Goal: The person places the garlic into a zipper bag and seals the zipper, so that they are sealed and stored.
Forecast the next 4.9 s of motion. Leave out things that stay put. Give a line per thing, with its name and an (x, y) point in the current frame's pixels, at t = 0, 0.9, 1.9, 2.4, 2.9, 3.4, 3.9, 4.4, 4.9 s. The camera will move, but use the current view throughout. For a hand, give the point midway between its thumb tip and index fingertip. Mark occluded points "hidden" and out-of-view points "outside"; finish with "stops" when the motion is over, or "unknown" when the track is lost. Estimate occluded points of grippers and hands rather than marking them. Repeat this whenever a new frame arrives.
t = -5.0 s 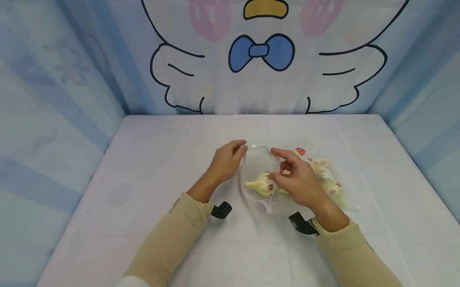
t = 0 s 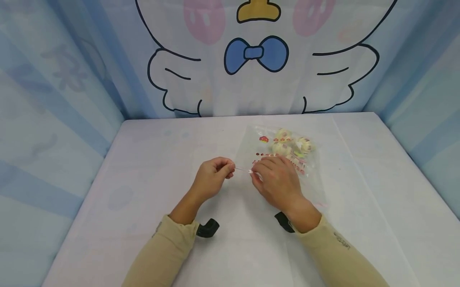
clear zipper bag of garlic: (280, 159) (278, 154) (277, 154) (277, 154) (278, 155) (278, 155) (278, 154) (274, 152) (270, 150)
right hand: (255, 171) (270, 174) (279, 177) (286, 180) (289, 180) (286, 180) (289, 181) (295, 181) (302, 180)

